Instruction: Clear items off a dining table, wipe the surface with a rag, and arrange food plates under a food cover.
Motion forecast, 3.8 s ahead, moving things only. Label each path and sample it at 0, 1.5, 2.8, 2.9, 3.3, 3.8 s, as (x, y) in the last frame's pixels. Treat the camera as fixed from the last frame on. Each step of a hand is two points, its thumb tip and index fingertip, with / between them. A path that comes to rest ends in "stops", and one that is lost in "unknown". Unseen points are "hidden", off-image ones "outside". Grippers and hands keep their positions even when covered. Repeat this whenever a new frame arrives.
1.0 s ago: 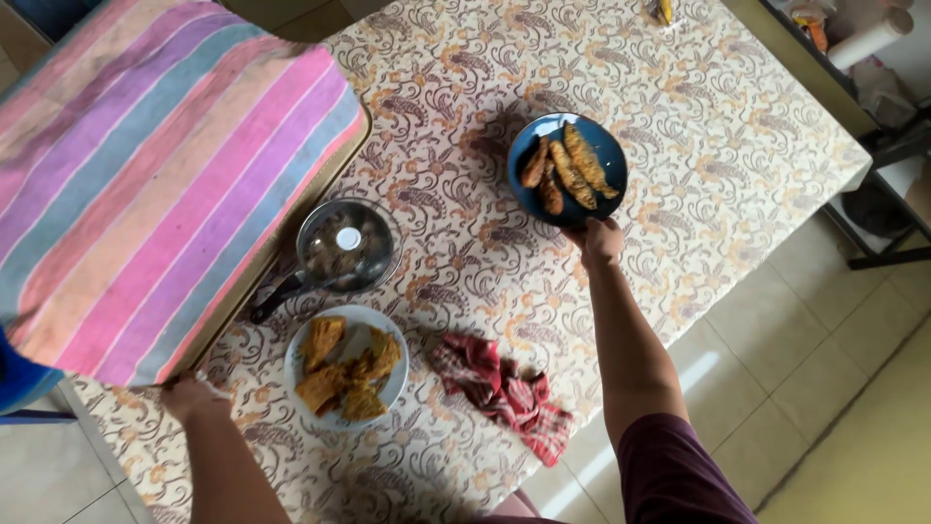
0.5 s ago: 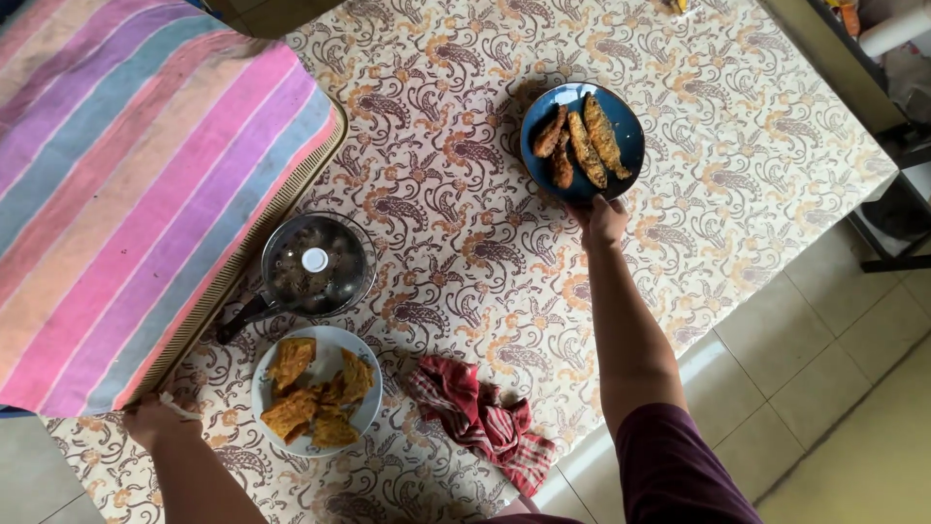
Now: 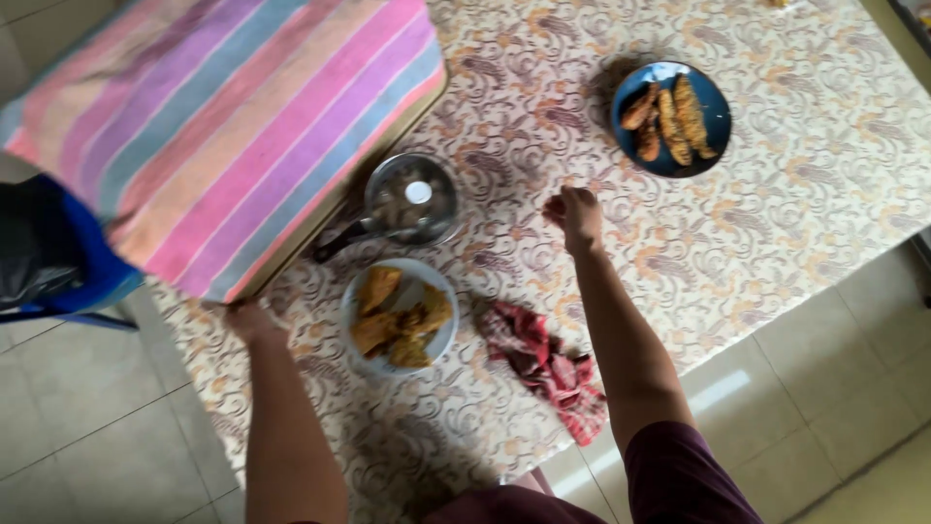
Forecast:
food cover with striped cloth: (247, 131) (222, 142) (173, 156) (177, 156) (182, 159) (185, 171)
left hand: (221, 283)/(232, 261) (204, 297)/(189, 291) (220, 306)/(216, 295) (222, 305)/(217, 295) (228, 306)/(242, 317) (307, 296)/(311, 295)
right hand: (567, 185)/(559, 191) (452, 219)/(440, 218) (439, 230)/(439, 236) (436, 234)/(436, 242) (436, 245)/(440, 248) (304, 322)/(288, 321)

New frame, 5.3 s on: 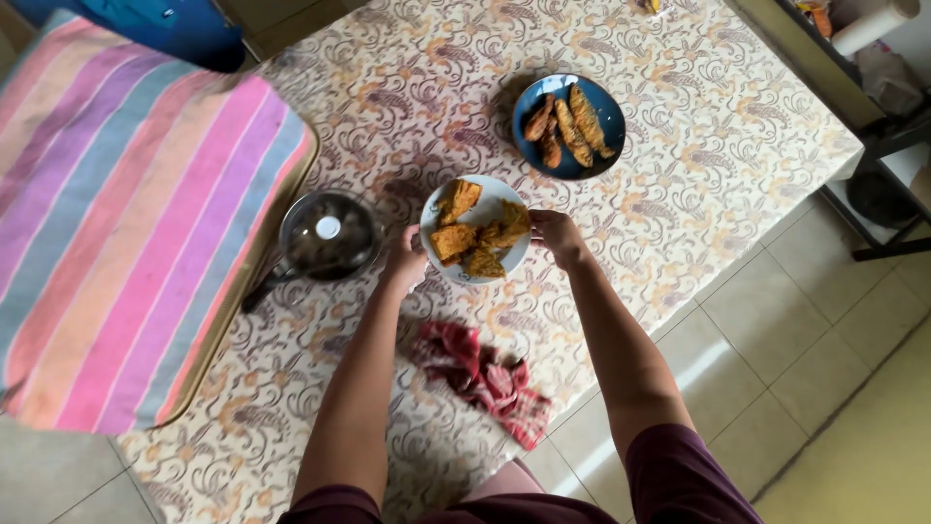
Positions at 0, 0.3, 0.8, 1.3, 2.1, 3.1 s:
white plate of fritters: (474, 229) (481, 211) (485, 204) (489, 201) (494, 194) (494, 194)
left hand: (425, 245)/(420, 225) (435, 236)/(426, 219) (436, 232)/(429, 209) (438, 220)/(428, 208) (398, 207)/(400, 204) (293, 261)/(291, 236)
right hand: (535, 221)/(520, 214) (534, 203)/(517, 196) (521, 195)/(525, 199) (533, 192)/(541, 191) (513, 175)/(518, 163) (336, 226)/(336, 195)

